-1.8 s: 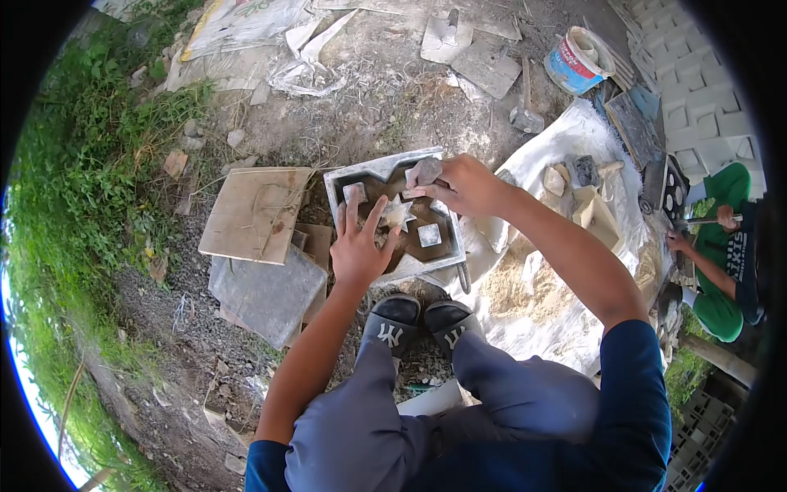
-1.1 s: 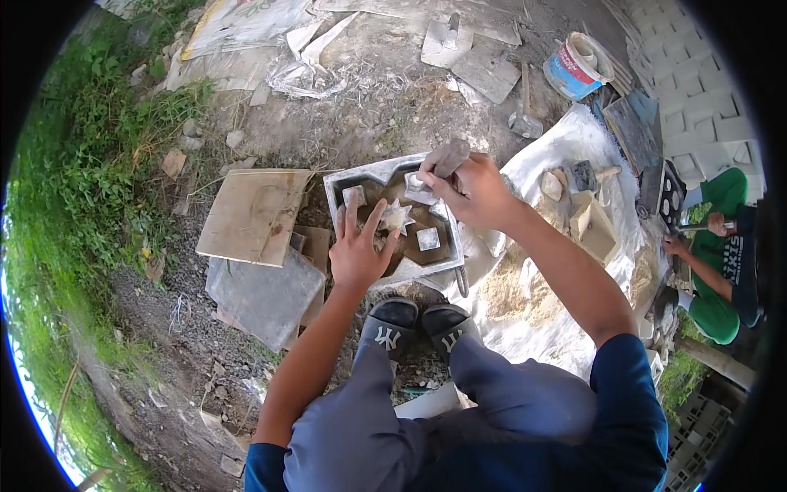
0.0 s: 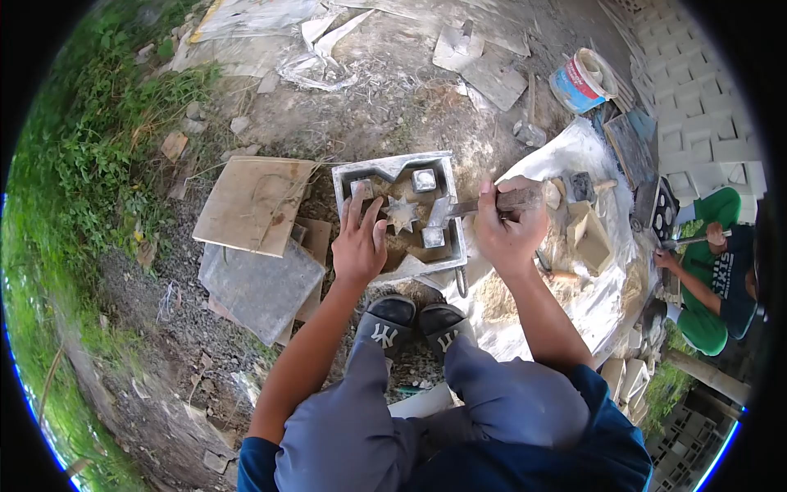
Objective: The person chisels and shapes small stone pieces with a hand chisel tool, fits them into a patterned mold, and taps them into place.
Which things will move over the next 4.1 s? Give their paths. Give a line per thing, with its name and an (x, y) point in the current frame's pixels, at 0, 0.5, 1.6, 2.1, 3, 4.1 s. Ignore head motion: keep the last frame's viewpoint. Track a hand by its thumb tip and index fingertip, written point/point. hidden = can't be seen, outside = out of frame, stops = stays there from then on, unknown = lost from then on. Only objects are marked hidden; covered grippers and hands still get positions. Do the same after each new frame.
metal tamping chisel with flat head: (484, 205) (502, 187) (464, 182) (485, 181) (460, 170) (477, 191)
left hand: (381, 219)/(381, 199) (386, 220)/(381, 203) (399, 229)/(382, 193) (421, 254)/(405, 204) (412, 248)/(404, 199) (408, 247)/(411, 204)
right hand: (481, 184)/(499, 186) (526, 140)/(519, 183) (476, 140)/(477, 174) (507, 146)/(504, 186) (476, 141)/(469, 187) (477, 165)/(477, 206)

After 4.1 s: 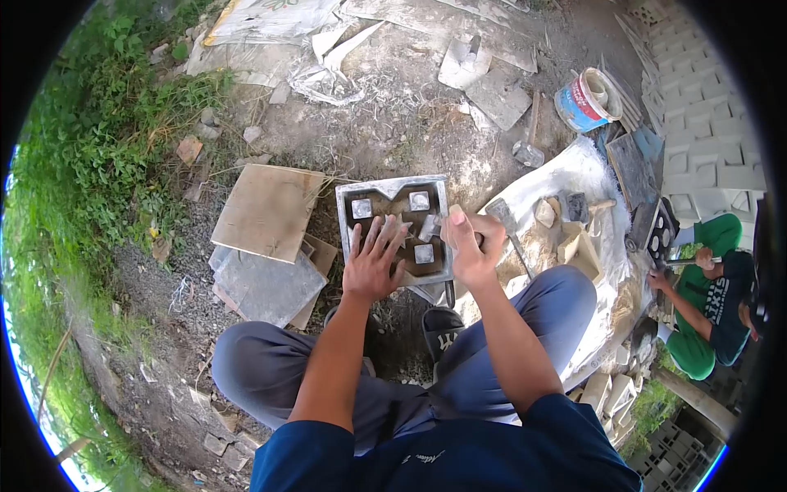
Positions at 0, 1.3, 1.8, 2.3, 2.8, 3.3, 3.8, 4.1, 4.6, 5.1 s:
metal tamping chisel with flat head: (453, 230) (429, 215) (438, 221) (434, 222) (435, 217) (436, 217) (438, 217) (442, 215) (438, 215) (379, 176)
right hand: (452, 209)/(453, 241) (425, 205)/(447, 239) (431, 215)/(453, 245) (413, 220)/(442, 246) (436, 215)/(447, 244) (438, 210)/(450, 241) (435, 192)/(445, 227) (445, 194)/(454, 230) (437, 192)/(448, 226) (406, 172)/(429, 204)

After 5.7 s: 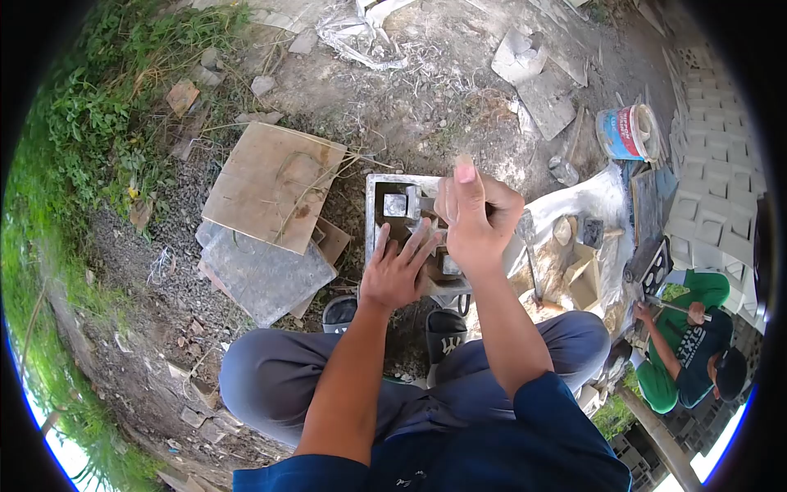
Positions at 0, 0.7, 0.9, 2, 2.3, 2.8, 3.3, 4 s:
left hand: (421, 267)/(437, 233) (418, 267)/(434, 235) (422, 268)/(427, 246) (420, 267)/(431, 241) (423, 267)/(427, 245) (418, 267)/(433, 238) (422, 268)/(430, 243) (422, 268)/(429, 243)
right hand: (457, 163)/(456, 212) (444, 167)/(446, 206) (423, 174)/(430, 210) (404, 167)/(424, 206) (413, 165)/(430, 206) (403, 170)/(432, 209) (403, 174)/(436, 210) (396, 163)/(423, 200)

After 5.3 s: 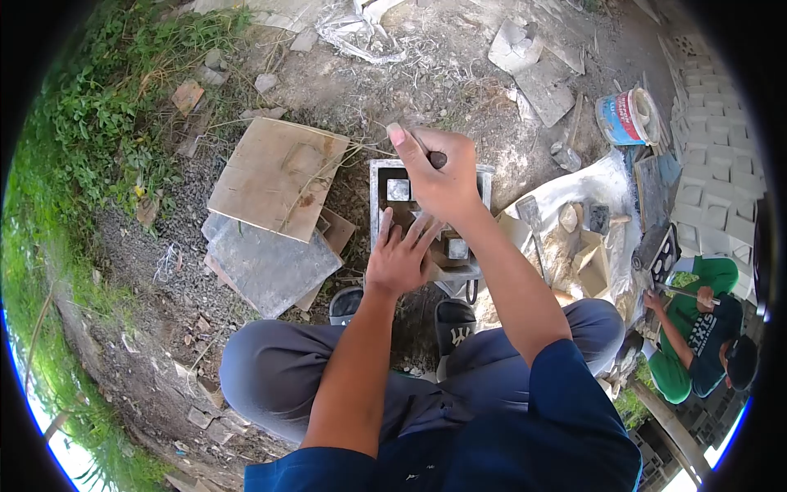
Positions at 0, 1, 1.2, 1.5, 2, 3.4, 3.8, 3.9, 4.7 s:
metal tamping chisel with flat head: (428, 175) (468, 177) (480, 183) (470, 185) (459, 188) (451, 186) (456, 193) (445, 189) (441, 194)
right hand: (390, 128)/(424, 166) (520, 129)/(506, 182) (541, 144)/(522, 197) (500, 166)/(504, 211) (454, 176)/(475, 201) (429, 165)/(460, 199) (429, 176)/(454, 210) (419, 171)/(449, 204) (415, 168)/(452, 196)

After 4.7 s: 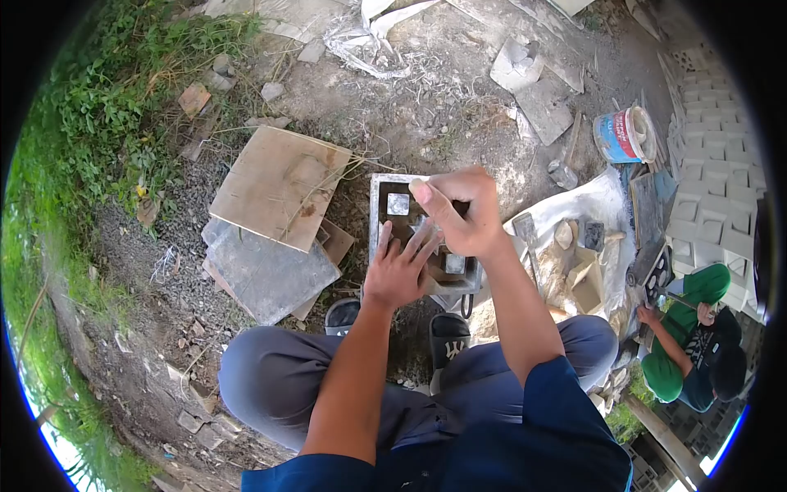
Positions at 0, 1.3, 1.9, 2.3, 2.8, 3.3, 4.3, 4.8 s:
metal tamping chisel with flat head: (443, 209) (438, 200) (454, 202) (449, 202) (459, 204) (463, 212) (457, 201) (452, 191)
right hand: (419, 184)/(453, 212) (413, 177)/(435, 197) (441, 183)/(463, 210) (437, 173)/(466, 217) (467, 170)/(473, 219) (442, 214)/(462, 226) (435, 184)/(449, 205) (430, 162)/(445, 194)

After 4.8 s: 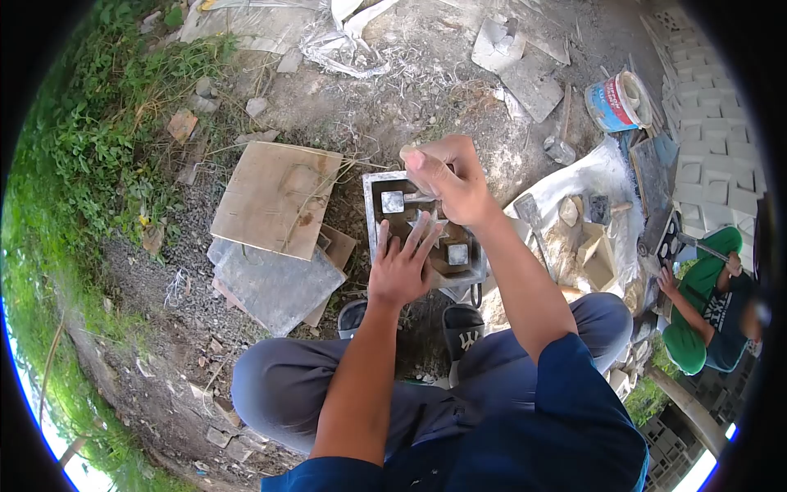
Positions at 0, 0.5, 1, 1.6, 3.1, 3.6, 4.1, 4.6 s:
metal tamping chisel with flat head: (434, 184) (427, 188) (428, 184) (432, 187) (492, 191) (512, 198) (492, 191) (466, 192)
right hand: (405, 158)/(428, 188) (392, 166)/(427, 190) (392, 165)/(427, 187) (397, 179)/(428, 198) (572, 161)/(548, 206) (603, 187)/(568, 200) (565, 186)/(546, 190) (498, 170)/(487, 201)

